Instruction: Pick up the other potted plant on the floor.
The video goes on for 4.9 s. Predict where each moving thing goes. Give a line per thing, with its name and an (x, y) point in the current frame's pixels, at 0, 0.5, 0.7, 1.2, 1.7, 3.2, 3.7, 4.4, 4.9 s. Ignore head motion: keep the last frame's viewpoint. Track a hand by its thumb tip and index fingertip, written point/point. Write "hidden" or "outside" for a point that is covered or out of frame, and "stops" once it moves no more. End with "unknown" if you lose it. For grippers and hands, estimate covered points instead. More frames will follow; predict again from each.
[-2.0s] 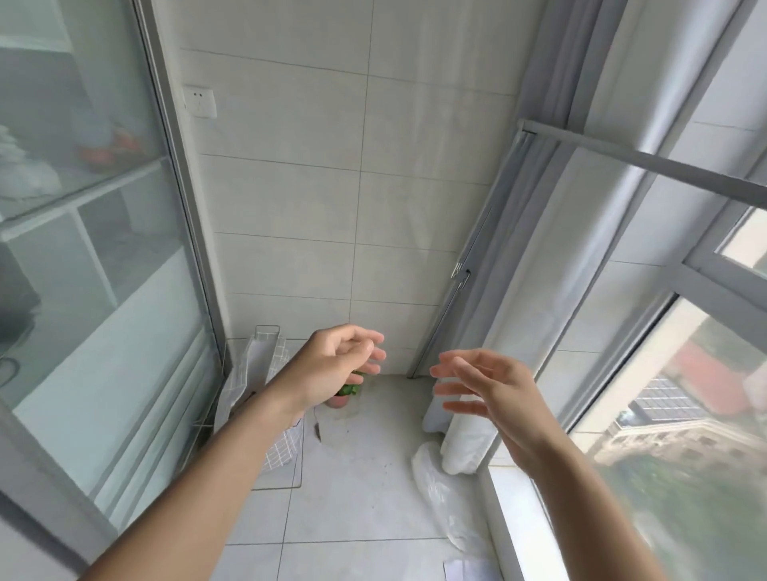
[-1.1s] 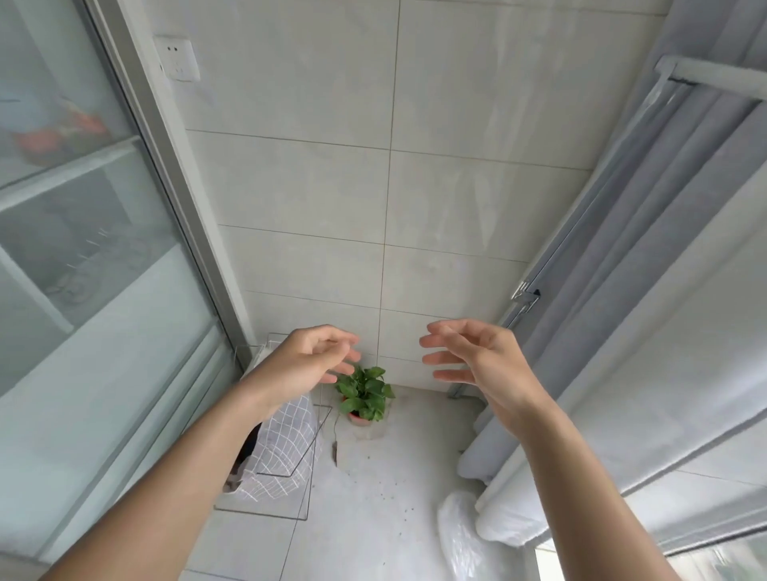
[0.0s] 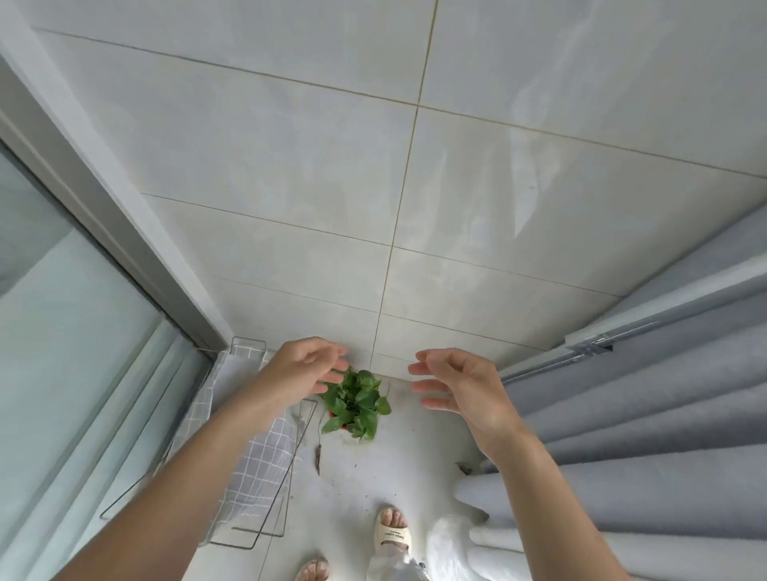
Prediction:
leafy green plant in red pot: (354, 406) (354, 406) (354, 406) (354, 406) (354, 406) (352, 399) (352, 400) (360, 391) (379, 383)
left hand: (336, 350)/(347, 351) (347, 371)/(358, 371) (349, 385)/(359, 386) (348, 428)/(356, 427) (352, 432)/(356, 431) (335, 430)/(333, 420) (339, 419)/(339, 412) (336, 431)/(341, 413) (351, 408)/(350, 396)
right hand: (432, 359)/(420, 359) (421, 355)/(414, 360) (415, 371)/(409, 374) (393, 417)/(387, 418) (375, 424)/(373, 424) (372, 421)/(368, 415) (371, 409)/(362, 410) (381, 408)/(373, 405) (406, 404)/(393, 392)

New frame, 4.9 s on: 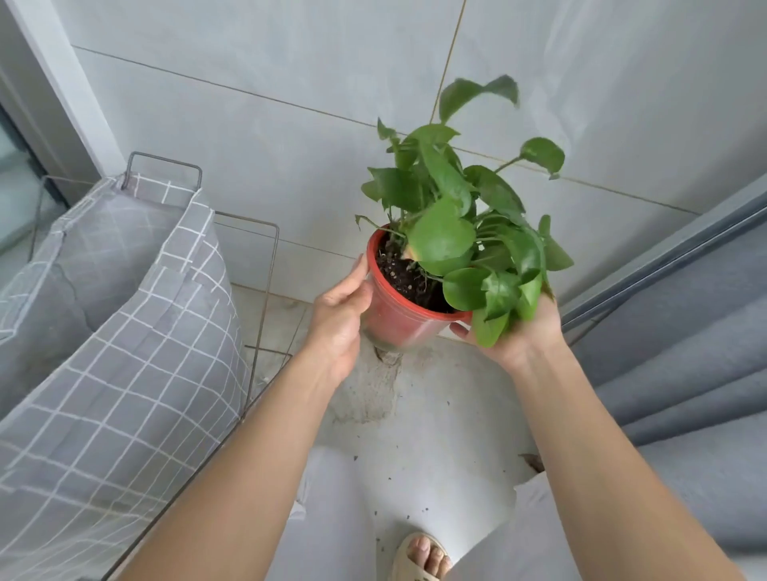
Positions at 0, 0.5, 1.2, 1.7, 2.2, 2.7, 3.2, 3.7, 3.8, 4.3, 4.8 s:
leafy green plant in red pot: (431, 252) (430, 226) (411, 203) (391, 188) (422, 177) (434, 179) (432, 175) (471, 165) (487, 138) outside hidden
left hand: (376, 288)/(378, 258) (370, 270)/(358, 238) (345, 251)/(369, 259) (332, 238)/(372, 241) (339, 236)/(376, 242) (353, 233)/(399, 242) (370, 251)/(407, 242) (416, 201)/(443, 200) (435, 160)/(463, 163) unknown
right hand: (506, 265)/(468, 253) (497, 286)/(471, 254) (458, 279)/(453, 259) (459, 239)/(388, 276) (450, 250)/(387, 257) (441, 265)/(403, 247) (453, 253)/(413, 251) (502, 203)/(465, 220) (521, 182)/(481, 200) unknown

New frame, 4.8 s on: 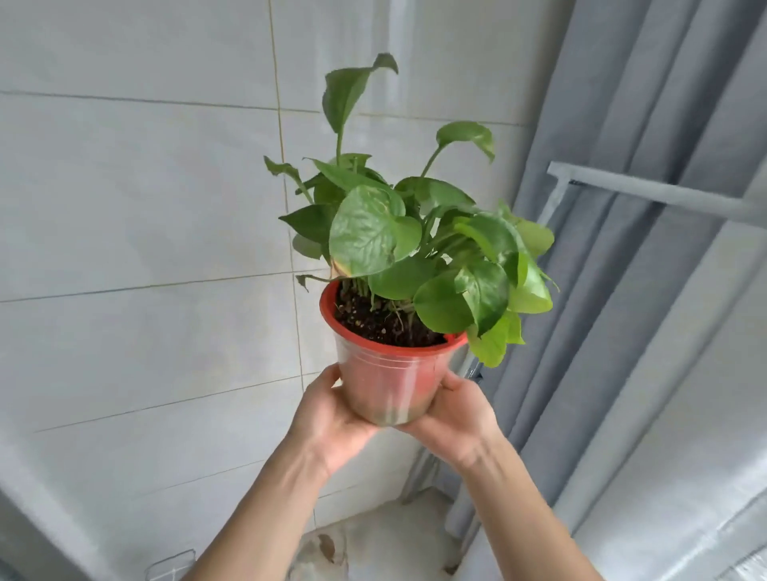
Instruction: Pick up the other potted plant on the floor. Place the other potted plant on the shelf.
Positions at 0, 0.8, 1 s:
left hand: (357, 366)/(390, 358) outside unknown

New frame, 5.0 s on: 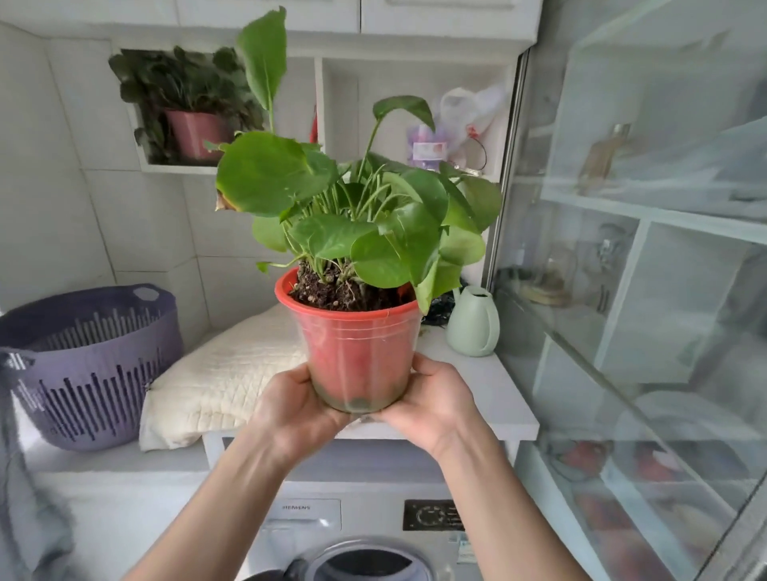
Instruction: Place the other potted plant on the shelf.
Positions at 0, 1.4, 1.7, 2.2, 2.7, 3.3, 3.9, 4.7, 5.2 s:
leafy green plant in red pot: (357, 270) (361, 167) (371, 135) (374, 114) (368, 112) (359, 107) (375, 106) (370, 109) (368, 110)
left hand: (324, 367)/(364, 358) (338, 226)/(362, 222) (344, 193)/(372, 191) (343, 164)/(367, 167) (344, 141)/(365, 148) (380, 165)/(356, 147) (386, 159)/(365, 139) (376, 153)/(365, 141) (373, 153)/(350, 141)
right hand: (395, 357)/(366, 340) (380, 224)/(364, 217) (387, 196)/(370, 190) (385, 174)/(368, 170) (384, 170)/(367, 167) (396, 147)/(376, 150) (377, 141)/(384, 134) (370, 137)/(383, 136) (369, 140)/(382, 140)

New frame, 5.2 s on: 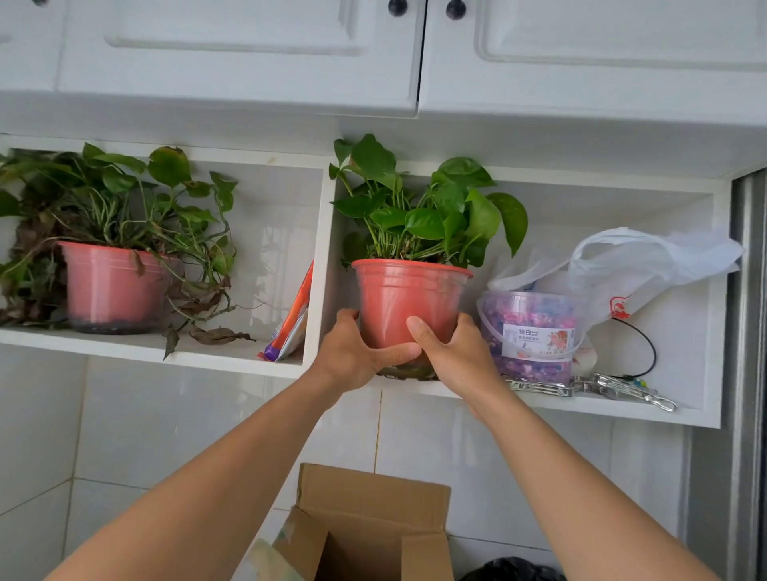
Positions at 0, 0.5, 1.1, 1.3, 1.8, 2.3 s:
left hand: (420, 342)/(373, 311) (413, 344)/(375, 325) (413, 342)/(373, 330) (413, 343)/(373, 328) (386, 343)/(366, 317) (390, 349)/(368, 321)
right hand: (412, 314)/(438, 311) (405, 318)/(431, 311) (404, 322)/(432, 317) (403, 323)/(431, 319) (416, 335)/(435, 310) (420, 355)/(437, 321)

